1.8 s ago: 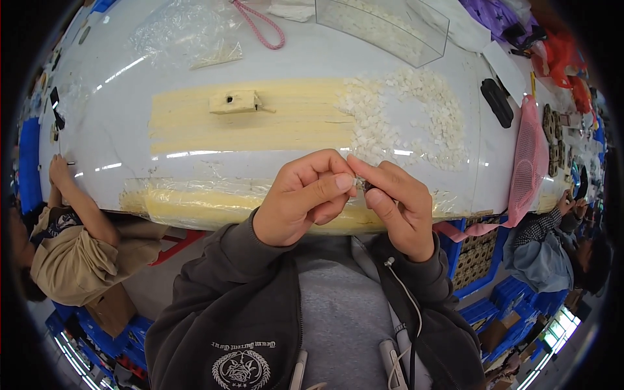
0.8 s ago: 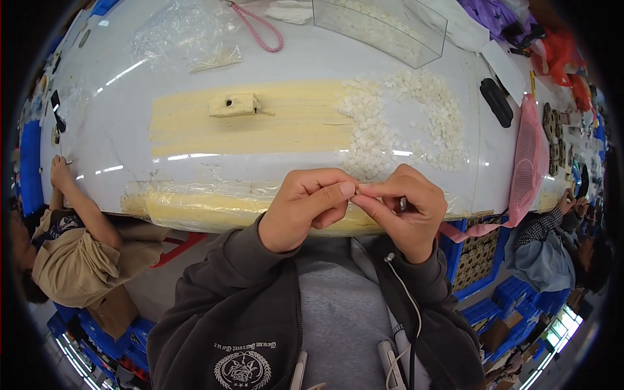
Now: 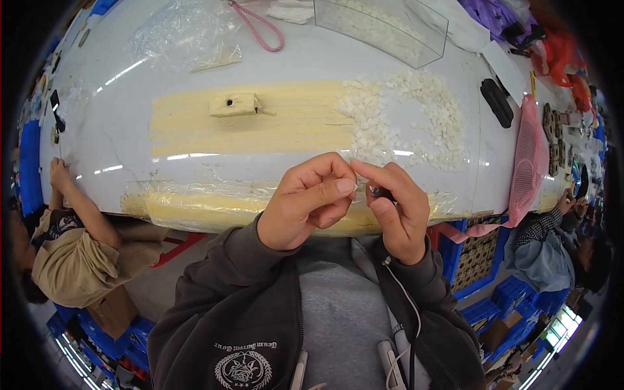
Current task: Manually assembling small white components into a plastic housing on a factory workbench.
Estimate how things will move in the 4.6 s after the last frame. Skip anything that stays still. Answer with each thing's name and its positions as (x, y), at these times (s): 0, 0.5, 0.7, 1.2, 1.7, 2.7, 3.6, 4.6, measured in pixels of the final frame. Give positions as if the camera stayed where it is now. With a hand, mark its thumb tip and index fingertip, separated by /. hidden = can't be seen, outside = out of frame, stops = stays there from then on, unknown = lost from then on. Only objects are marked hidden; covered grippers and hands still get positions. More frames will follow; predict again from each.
small metal trimming blade: (381, 193) (352, 193) (352, 193) (352, 193) (350, 190) (365, 157) (379, 173) (344, 188)
tiny white plastic part: (357, 182) (348, 184) (348, 186) (347, 187) (344, 186) hidden hidden hidden
left hand: (361, 185)/(368, 183) (354, 181)/(361, 181) (353, 182)/(364, 180) (354, 183)/(363, 186) (351, 180)/(359, 182) (307, 181)/(298, 181) (351, 189)/(353, 205) (349, 174)/(354, 190)
right hand: (378, 202)/(372, 170) (379, 204)/(364, 172) (377, 205)/(362, 174) (376, 205)/(362, 172) (377, 205)/(359, 173) (376, 165)/(372, 149) (370, 194)/(373, 184) (370, 202)/(358, 169)

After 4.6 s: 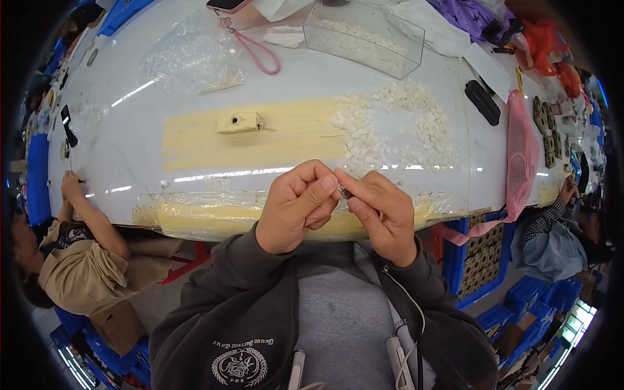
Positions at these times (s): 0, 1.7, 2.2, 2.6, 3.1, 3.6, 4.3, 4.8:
small metal trimming blade: (345, 193) (339, 202) (343, 202) (350, 197) (379, 192) (371, 160) (384, 164) (374, 163)
tiny white plastic part: (338, 185) (335, 194) (337, 195) (342, 193) (345, 198) hidden hidden hidden
left hand: (348, 179)/(354, 193) (343, 184)/(345, 198) (345, 184)/(348, 200) (349, 189)/(352, 204) (353, 192)/(354, 209) (342, 208)/(331, 207) (338, 194)/(340, 190) (348, 179)/(355, 191)
right hand: (369, 205)/(357, 174) (362, 210)/(351, 185) (365, 210)/(352, 185) (369, 209)/(356, 181) (367, 202)/(366, 189) (378, 167)/(377, 159) (374, 173)/(374, 168) (358, 181)/(355, 179)

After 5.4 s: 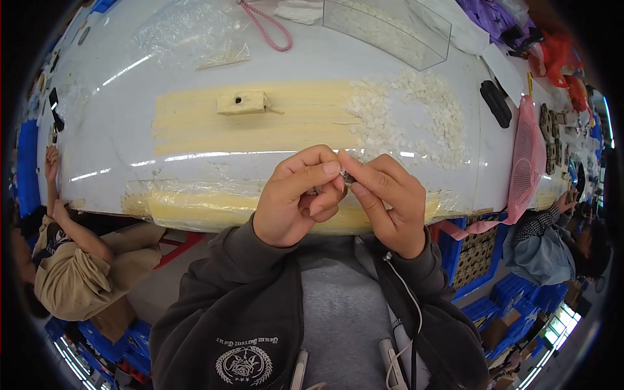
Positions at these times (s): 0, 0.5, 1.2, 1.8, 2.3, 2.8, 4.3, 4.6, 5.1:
small metal trimming blade: (349, 178) (348, 181) (351, 182) (355, 183) (358, 186) (359, 184) (355, 132) (395, 152) (356, 185)
tiny white plastic part: hidden hidden hidden hidden hidden hidden hidden (353, 157) (346, 178)
right hand: (375, 193)/(361, 162) (373, 193)/(361, 164) (375, 192)/(360, 165) (377, 195)/(363, 166) (379, 197)/(363, 170) (380, 197)/(364, 168) (383, 138)/(382, 129) (378, 166)/(379, 157) (380, 198)/(364, 167)

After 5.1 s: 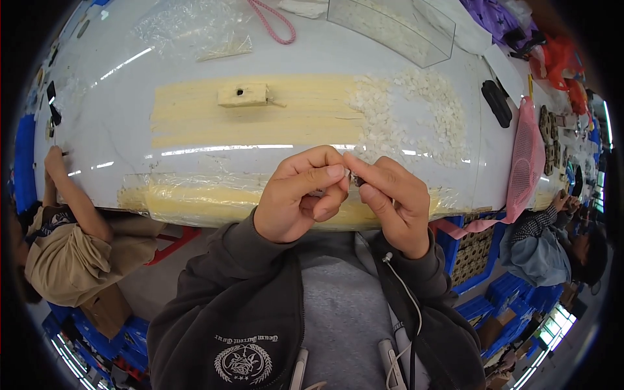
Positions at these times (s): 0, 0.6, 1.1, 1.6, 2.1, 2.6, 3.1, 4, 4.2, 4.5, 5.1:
small metal trimming blade: (358, 180) (355, 183) (376, 158) (383, 140) (383, 132) (392, 161) (398, 167) (397, 183) (395, 183) (400, 185) (355, 180)
left hand: (354, 169)/(361, 179) (355, 175)/(362, 187) (358, 178)/(357, 188) (336, 181)/(322, 185) (353, 172)/(356, 181) (370, 175)/(376, 184) (366, 172)/(369, 181) (368, 180)/(366, 180) (364, 175)/(364, 177) (359, 173)/(359, 175) (354, 170)/(361, 171)
right hand: (382, 194)/(367, 163) (380, 196)/(365, 167) (391, 175)/(384, 147) (392, 147)/(393, 141) (390, 150)/(395, 145) (380, 177)/(381, 176) (380, 180)/(382, 169) (384, 191)/(385, 181) (380, 187)/(378, 176) (380, 194)/(375, 176) (378, 194)/(365, 159)

